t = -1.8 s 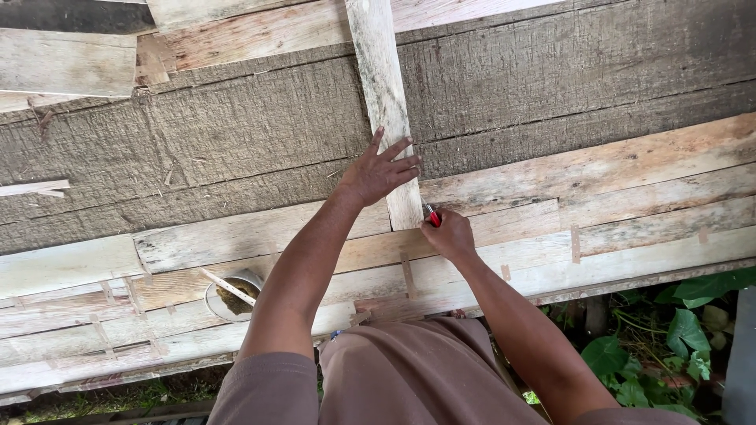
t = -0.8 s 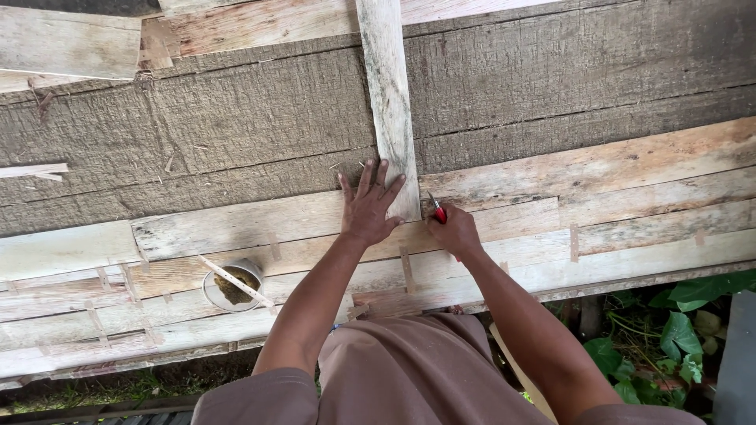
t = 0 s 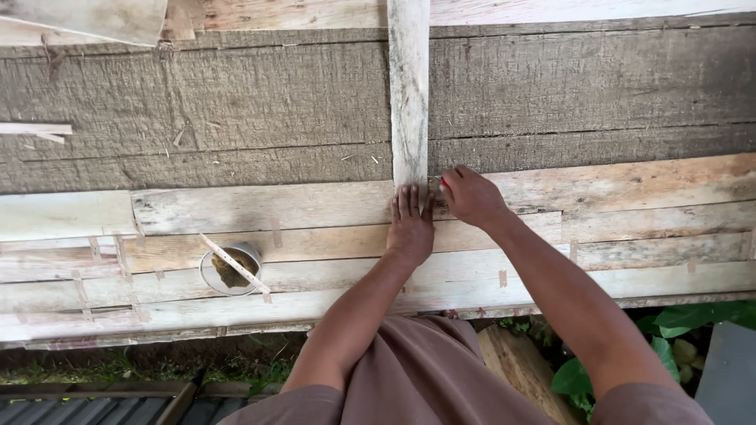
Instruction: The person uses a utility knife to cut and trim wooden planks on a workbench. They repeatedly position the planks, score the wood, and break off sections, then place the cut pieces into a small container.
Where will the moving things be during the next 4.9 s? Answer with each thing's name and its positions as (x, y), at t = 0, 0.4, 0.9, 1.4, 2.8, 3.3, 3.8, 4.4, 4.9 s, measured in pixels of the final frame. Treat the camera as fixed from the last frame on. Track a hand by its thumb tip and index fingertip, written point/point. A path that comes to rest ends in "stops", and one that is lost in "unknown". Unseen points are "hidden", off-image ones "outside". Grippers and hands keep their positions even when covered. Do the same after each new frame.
red utility knife: (445, 184) (452, 185) (430, 179) (443, 165) (422, 168) (422, 171) (445, 169) (455, 166) (422, 171)
left hand: (432, 229)/(430, 194) (440, 244)/(424, 198) (443, 231)/(427, 197) (431, 205)/(428, 194) (438, 195)/(435, 190) (434, 187)/(432, 192) (435, 184)/(429, 189) (433, 188)/(429, 190) (435, 195)/(435, 192)
right hand: (441, 186)/(447, 183) (415, 188)/(421, 179) (408, 188)/(414, 178) (427, 172)/(436, 167) (424, 176)/(428, 169) (425, 177)/(431, 169) (451, 174)/(455, 167) (464, 172)/(468, 164) (429, 178)/(427, 170)

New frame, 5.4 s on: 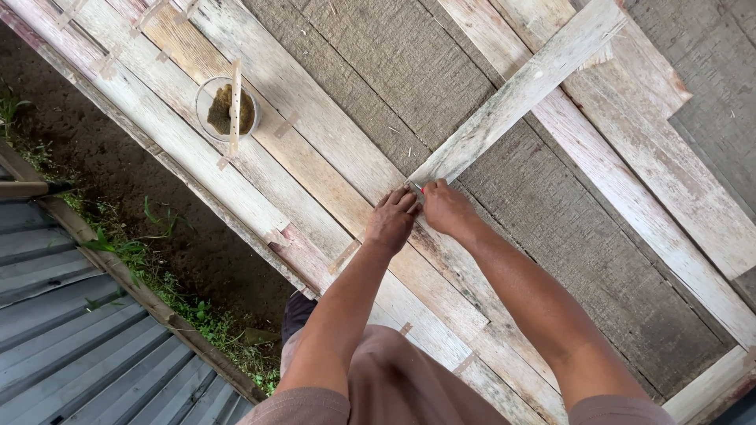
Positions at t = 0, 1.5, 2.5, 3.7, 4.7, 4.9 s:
red utility knife: (425, 192) (452, 203) (430, 201) (452, 196) (441, 174) (446, 156)
long pale wood strip with gray streaks: (521, 92) (521, 92) (521, 92) (518, 92) (500, 85) (521, 65)
left hand: (418, 213)/(419, 213) (420, 209)/(416, 211) (422, 209)/(416, 210) (390, 189)/(415, 184) (422, 151)/(421, 123) (418, 128)/(434, 102)
right hand: (427, 202)/(431, 197) (450, 214)/(459, 213) (431, 208)/(436, 201) (447, 173)/(454, 178) (454, 147)/(453, 154) (455, 131)/(458, 131)

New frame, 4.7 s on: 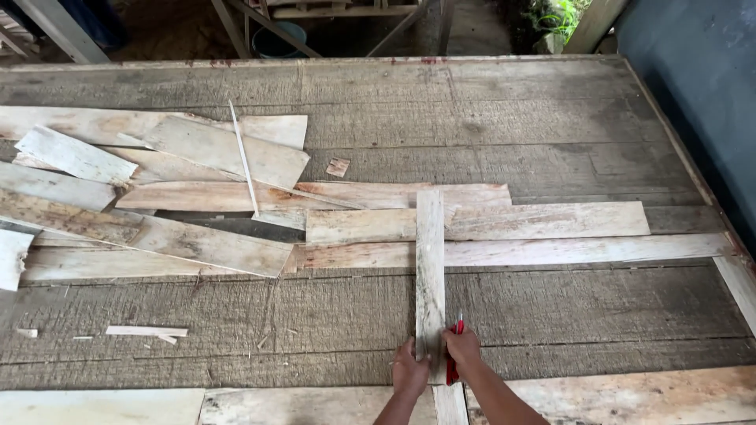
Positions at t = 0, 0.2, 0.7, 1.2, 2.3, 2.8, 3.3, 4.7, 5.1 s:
red utility knife: (454, 354) (445, 343) (405, 252) (413, 303) (466, 389) (469, 385) (473, 385) (466, 340) (463, 342)
long pale wood strip with gray streaks: (430, 279) (430, 264) (437, 196) (367, 252) stops
small rectangular wood piece: (450, 405) (450, 405) (450, 405) (450, 405) (447, 401) (450, 406) (452, 407) (447, 363) (447, 361)
left hand: (430, 355)/(410, 337) (414, 346)/(406, 321) (376, 280)/(366, 262) (391, 328)/(385, 314) outside/(449, 424) (435, 423)/(434, 404) (430, 406)/(427, 381) stops
right hand: (442, 330)/(447, 334) (434, 324)/(436, 321) (404, 234)/(409, 232) (398, 289)/(399, 285) (463, 399)/(458, 380) (463, 394)/(458, 380) (466, 395)/(461, 380) (458, 351)/(456, 340) (457, 348)/(456, 339)

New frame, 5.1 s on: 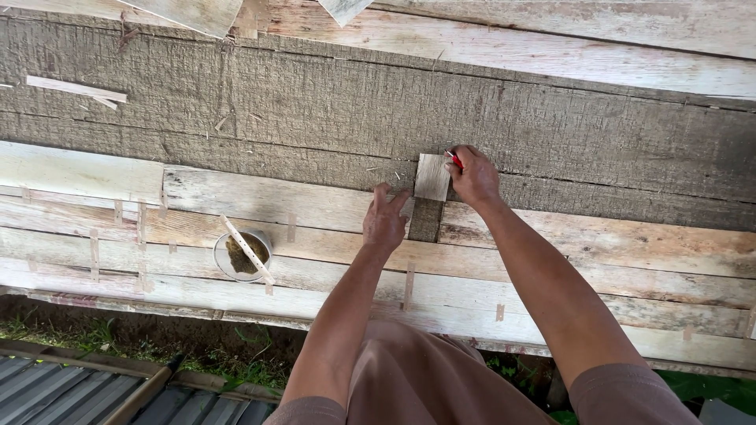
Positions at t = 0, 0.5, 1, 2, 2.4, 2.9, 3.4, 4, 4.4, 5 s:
red utility knife: (456, 161) (462, 159) (467, 155) (451, 178) (444, 190) (455, 219) (451, 227) (449, 228) (448, 224) (446, 222)
small rectangular wood piece: (432, 177) (433, 179) (432, 182) (430, 200) (427, 211) (424, 213) stops
right hand: (446, 166)/(449, 156) (447, 167)/(451, 154) (453, 168)/(453, 156) (447, 186)/(443, 175) (440, 194)/(434, 186) (428, 235)/(433, 189) (430, 241)/(432, 196) (434, 245)/(432, 200) (433, 240)/(432, 197) (431, 238)/(430, 195)

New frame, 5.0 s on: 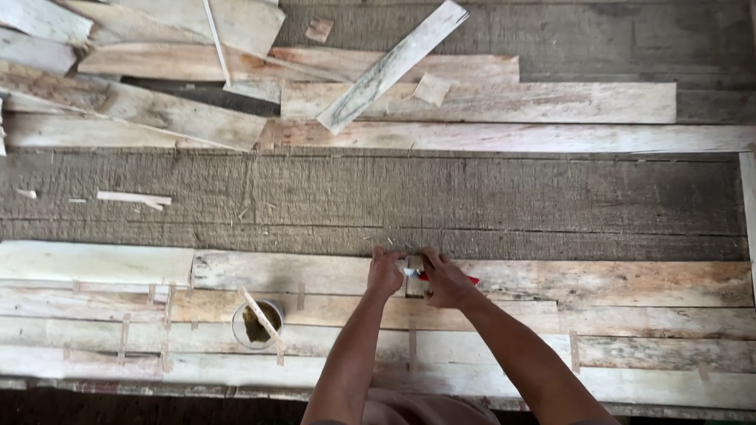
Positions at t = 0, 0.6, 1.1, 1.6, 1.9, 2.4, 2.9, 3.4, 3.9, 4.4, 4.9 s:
red utility knife: (437, 277) (432, 264) (435, 261) (443, 258) (444, 260) (434, 316) (425, 315) (422, 311) (413, 285) (407, 281) (407, 295)
left hand: (394, 269)/(405, 255) (394, 272)/(404, 261) (394, 271)/(403, 261) (398, 274)/(397, 260) (390, 285)/(397, 266) (394, 281)/(400, 264) (407, 288)/(418, 269) (405, 284)/(416, 263) (397, 276)/(401, 264) (396, 275)/(401, 265) (399, 275)/(399, 270)
right hand: (426, 293)/(420, 255) (432, 272)/(428, 259) (432, 264)/(433, 258) (439, 262)/(447, 262) (437, 262)/(442, 256) (430, 299)/(432, 302) (419, 318)/(422, 323) (419, 315)/(422, 319) (408, 286)/(413, 288) (405, 277)/(411, 282) (402, 277)/(407, 283)

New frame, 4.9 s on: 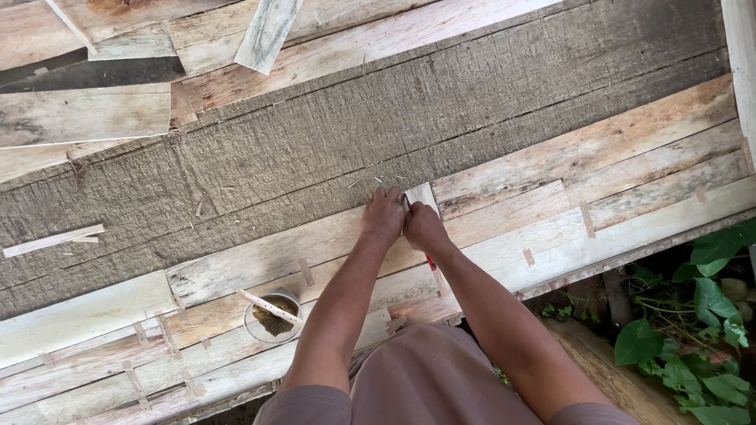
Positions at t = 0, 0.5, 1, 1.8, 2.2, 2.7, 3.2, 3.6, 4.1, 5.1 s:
red utility knife: (416, 229) (421, 241) (429, 257) (439, 259) (427, 195) (425, 177) (454, 148) (456, 157) (452, 173) (450, 191)
small rectangular wood piece: (422, 198) (422, 198) (422, 198) (422, 198) (419, 209) (422, 208) (424, 167) (424, 177) (430, 202) (425, 208)
thin wood sliver: hidden hidden hidden hidden hidden hidden (409, 162) (396, 177) (360, 153) (360, 153)
left hand: (402, 213)/(400, 207) (400, 209)/(397, 210) (400, 205)/(396, 210) (400, 203)/(396, 210) (398, 222)/(392, 194) (400, 220)/(392, 201) (404, 205)/(391, 193) (396, 180)/(399, 178) (389, 194)/(386, 170) (420, 226)/(411, 190)
right hand: (405, 213)/(411, 216) (407, 222)/(411, 226) (414, 261)/(418, 252) (419, 252)/(424, 251) (426, 221)/(421, 178) (416, 199)/(424, 181) (434, 149)/(439, 136) (433, 158)/(440, 144) (432, 189)/(435, 173) (445, 202)/(441, 179)

